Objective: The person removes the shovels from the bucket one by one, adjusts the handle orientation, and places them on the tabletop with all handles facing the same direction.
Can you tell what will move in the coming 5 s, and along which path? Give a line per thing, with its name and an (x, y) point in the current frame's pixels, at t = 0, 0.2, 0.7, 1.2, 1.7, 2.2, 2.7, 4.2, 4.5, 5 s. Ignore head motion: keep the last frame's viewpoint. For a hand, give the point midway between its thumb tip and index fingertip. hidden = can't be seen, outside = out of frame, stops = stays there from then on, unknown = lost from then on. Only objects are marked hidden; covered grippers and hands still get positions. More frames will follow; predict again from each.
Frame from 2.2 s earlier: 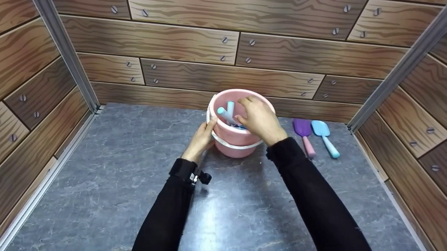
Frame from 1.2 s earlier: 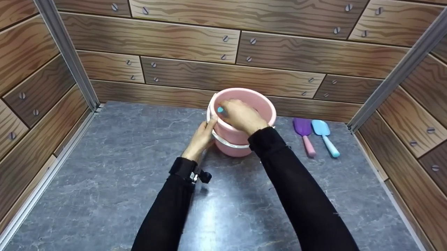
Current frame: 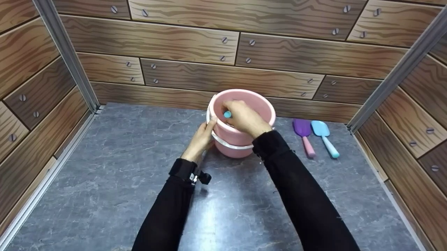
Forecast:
light blue toy shovel: (228, 116) (229, 116) (236, 121) (240, 118) (242, 113) (246, 108) (251, 101) (278, 84) (283, 86) (287, 95)
right hand: (232, 122) (232, 121) (237, 116) (242, 111) (248, 106) (253, 101) (260, 96) (291, 81) (296, 82) (299, 91)

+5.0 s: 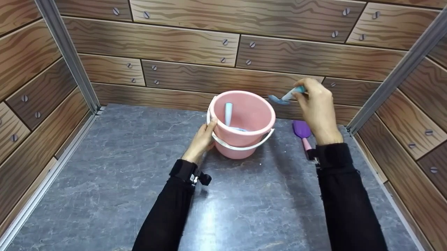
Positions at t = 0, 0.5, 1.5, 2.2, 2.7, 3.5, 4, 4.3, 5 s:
light blue toy shovel: (287, 97) (290, 104) (290, 118) (291, 126) (292, 127) (290, 132) (288, 135) stops
right hand: (299, 93) (300, 100) (298, 114) (299, 122) (299, 126) (293, 138) (291, 149) (290, 153) (288, 148)

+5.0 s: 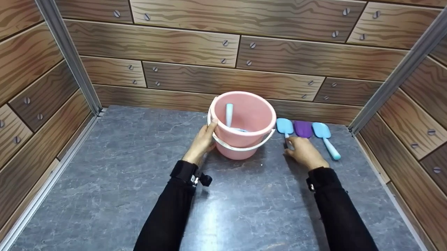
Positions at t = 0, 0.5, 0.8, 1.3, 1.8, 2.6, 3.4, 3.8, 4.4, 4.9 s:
right hand: (290, 149) (287, 135) (285, 128) (283, 118) (274, 115) (254, 119) (242, 128) (242, 131) (247, 134) (242, 139)

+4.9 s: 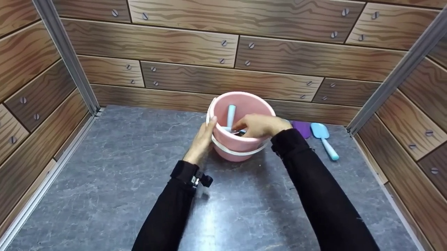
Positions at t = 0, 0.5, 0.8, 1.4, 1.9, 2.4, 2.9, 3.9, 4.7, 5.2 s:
green trowel with wooden handle: hidden hidden hidden hidden hidden (240, 128) (244, 126) (260, 117) (269, 109) (280, 110)
blue toy shovel with teal-tipped handle: (233, 131) (233, 131) (233, 131) hidden hidden (236, 126) (241, 120) stops
right hand: (241, 139) (246, 139) (250, 139) (239, 141) (240, 138) (246, 129) (251, 125) (271, 114) (285, 111) (298, 115)

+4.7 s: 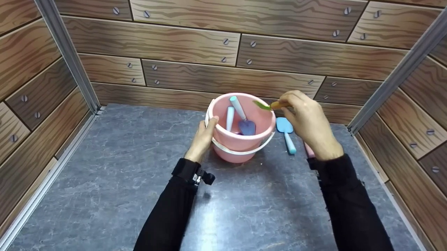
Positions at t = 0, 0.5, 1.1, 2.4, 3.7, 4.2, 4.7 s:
green trowel with wooden handle: (271, 107) (282, 109) (295, 120) (296, 155) (286, 171) stops
right hand: (287, 109) (300, 113) (311, 126) (305, 156) (295, 189) (293, 191) (285, 163)

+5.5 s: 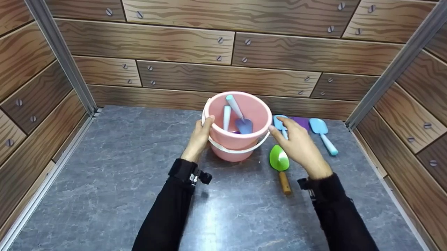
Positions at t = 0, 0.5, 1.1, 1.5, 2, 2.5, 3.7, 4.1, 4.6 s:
left hand: (218, 124) (218, 123) (219, 123) (215, 120) (220, 108) (232, 107) (241, 112) (243, 110) (243, 120)
right hand: (278, 125) (279, 120) (268, 127) stops

